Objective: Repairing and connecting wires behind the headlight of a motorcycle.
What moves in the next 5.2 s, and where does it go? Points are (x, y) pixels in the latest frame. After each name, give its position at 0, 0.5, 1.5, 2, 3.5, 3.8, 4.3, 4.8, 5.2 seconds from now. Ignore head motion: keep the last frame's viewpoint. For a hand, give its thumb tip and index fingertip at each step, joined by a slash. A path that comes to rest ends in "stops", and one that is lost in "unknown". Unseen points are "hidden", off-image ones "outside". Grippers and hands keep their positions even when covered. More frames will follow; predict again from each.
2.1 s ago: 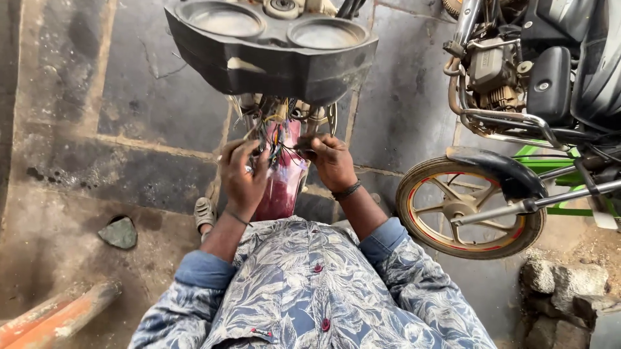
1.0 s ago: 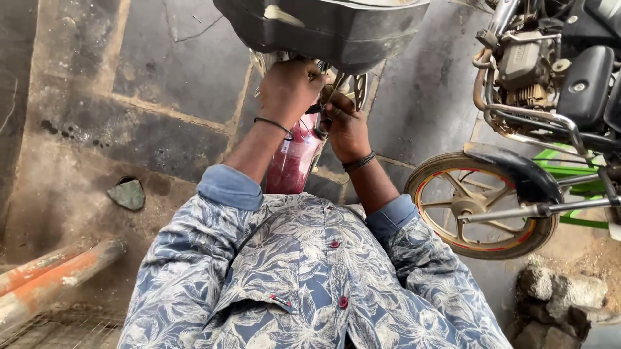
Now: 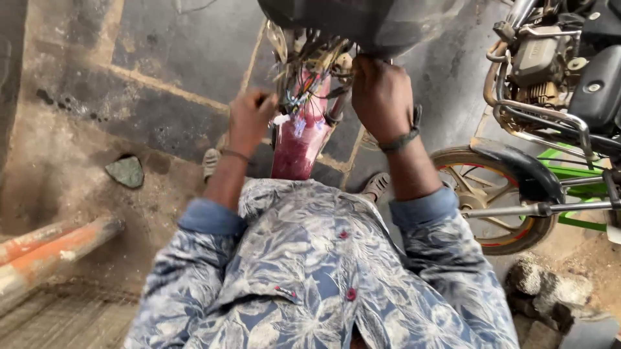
bundle of multicoloured wires with connectors: (301, 93) (305, 96) (301, 101) (301, 102) (294, 104) (293, 102) (291, 101) (294, 98) (298, 96)
left hand: (279, 104)/(281, 105) (301, 116)/(294, 111) (281, 129)/(294, 119) (287, 131)/(288, 127) (302, 139)/(308, 132) (295, 135)/(298, 129) (287, 100)/(278, 99) (279, 96)/(277, 97) (290, 113)/(273, 113)
right hand: (357, 67)/(354, 64) (362, 72)/(360, 67) (360, 71)/(358, 65) (358, 72)/(357, 67) (312, 141)/(311, 129) (304, 122)/(301, 121) (304, 121)/(304, 123) (328, 92)/(333, 91) (327, 111)/(331, 111)

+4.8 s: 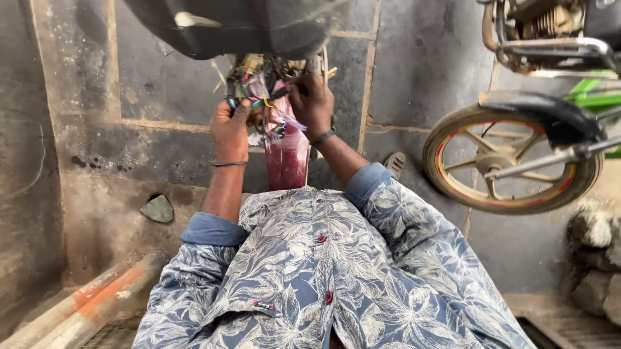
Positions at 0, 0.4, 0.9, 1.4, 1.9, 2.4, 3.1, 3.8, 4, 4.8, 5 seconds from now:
bundle of multicoloured wires with connectors: (260, 99) (262, 96) (261, 89) (263, 100) (265, 97) (262, 98) (266, 99) (264, 98) (266, 99) (266, 89) (261, 86)
left hand: (244, 101)/(245, 102) (259, 115)/(242, 119) (294, 114)/(288, 102) (259, 123)/(259, 121) (274, 128)/(276, 114) (260, 118)/(253, 115) (272, 107)/(260, 107) (268, 110)/(265, 110) (265, 112)/(264, 112) (273, 100)/(272, 103) (274, 99)/(274, 100)
right hand: (292, 83)/(297, 81) (296, 103)/(300, 101) (286, 127)/(282, 122) (296, 100)/(298, 101) (302, 100)/(304, 102) (287, 130)/(287, 127) (285, 123)/(288, 117) (278, 114)/(277, 113) (280, 113)/(279, 111) (275, 104)/(277, 102) (278, 101)/(284, 97)

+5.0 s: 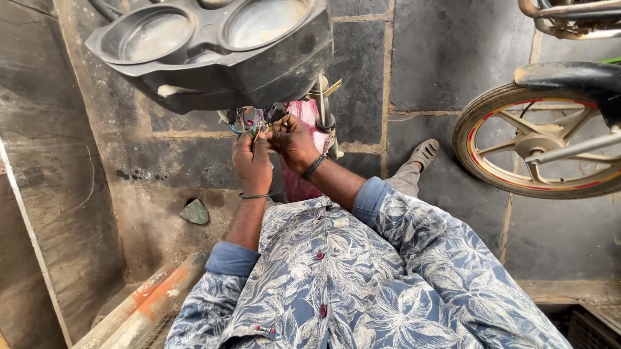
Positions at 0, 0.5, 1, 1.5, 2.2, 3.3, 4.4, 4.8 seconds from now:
bundle of multicoloured wires with connectors: (250, 121) (253, 121) (253, 121) (252, 120) (255, 121) (263, 114) (255, 122) (252, 122)
left hand: (262, 134)/(263, 133) (262, 135)/(256, 140) (263, 132)/(259, 138) (261, 132)/(253, 133) (264, 133)/(256, 135) (272, 133)/(275, 120) (276, 138)/(271, 131) (278, 145)/(280, 140)
right hand: (270, 131)/(275, 126) (268, 128)/(267, 125) (269, 124)/(271, 122) (275, 116)/(275, 113) (317, 122)/(314, 125) (303, 130)/(302, 116) (277, 123)/(272, 102) (282, 108)/(284, 105)

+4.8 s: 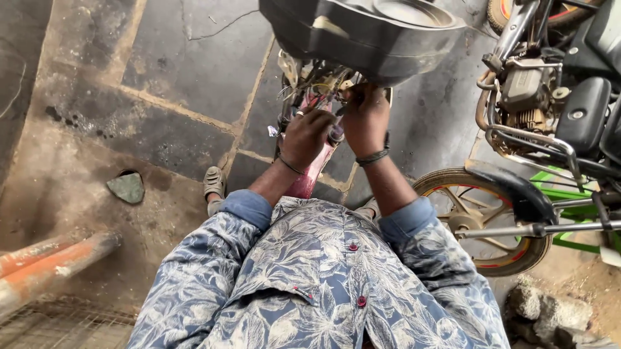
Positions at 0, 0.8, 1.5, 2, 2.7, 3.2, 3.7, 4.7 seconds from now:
left hand: (327, 124)/(333, 119) (339, 144)/(346, 135) (328, 123)/(332, 115) (319, 113)/(319, 109) (321, 114)/(323, 108) (324, 116)/(325, 110) (327, 112)/(328, 109) (336, 117)/(338, 115)
right hand: (352, 92)/(355, 90) (358, 99)/(352, 98) (352, 98)/(353, 99) (350, 97)/(344, 96) (346, 102)/(343, 99) (348, 106)/(346, 105) (347, 107)/(347, 105) (353, 105)/(348, 106)

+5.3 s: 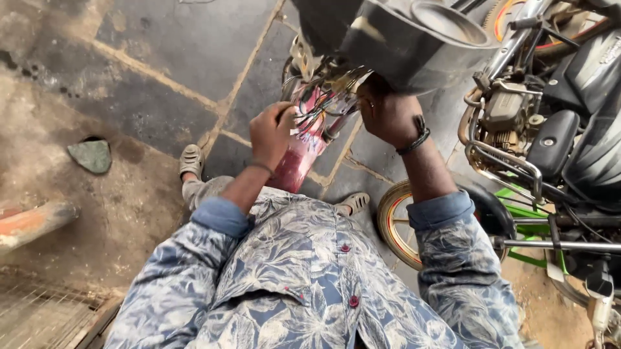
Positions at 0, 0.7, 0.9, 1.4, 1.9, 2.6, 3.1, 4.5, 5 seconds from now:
bundle of multicoloured wires with connectors: (320, 101) (314, 99) (314, 101) (318, 104) (318, 103) (324, 103) (330, 111) stops
left hand: (295, 113)/(295, 113) (305, 98)/(305, 84) (300, 99)/(304, 89) (304, 111)/(308, 99) (300, 111)/(308, 97) (331, 96)/(330, 91) (331, 94)/(335, 92) (330, 104)/(328, 99) (318, 98)/(323, 88)
right hand: (362, 102)/(362, 99) (353, 98)/(348, 92) (330, 108)/(322, 104) (322, 121)/(318, 108) (332, 127)/(327, 124) (334, 103)/(338, 95) (342, 108)/(342, 96) (338, 108)/(340, 95) (335, 109)/(337, 96)

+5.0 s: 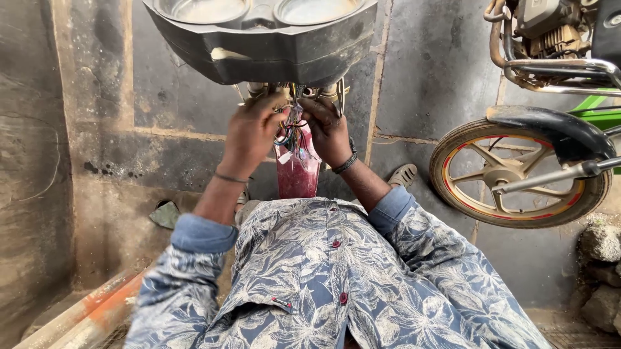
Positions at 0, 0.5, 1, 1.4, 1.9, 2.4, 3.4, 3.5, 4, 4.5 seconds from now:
bundle of multicoloured wires with connectors: (295, 118) (297, 119) (303, 118) (305, 121) (306, 117) (301, 116) (285, 122) (282, 123) (286, 122) (286, 126)
left hand: (281, 113)/(281, 101) (283, 104)/(287, 98) (297, 100)/(299, 102) (302, 103)/(300, 100) (303, 102)/(302, 100) (295, 101)/(298, 97) (255, 134)/(253, 127) (256, 134)/(250, 127) (240, 125)/(235, 114) (261, 130)/(263, 119)
right hand: (306, 113)/(301, 101) (310, 111)/(309, 105) (312, 108)/(311, 101) (313, 106)/(312, 99) (312, 107)/(310, 100) (312, 109)/(310, 99) (336, 140)/(334, 127) (335, 132)/(332, 120) (324, 107)/(312, 105) (331, 111)/(322, 110)

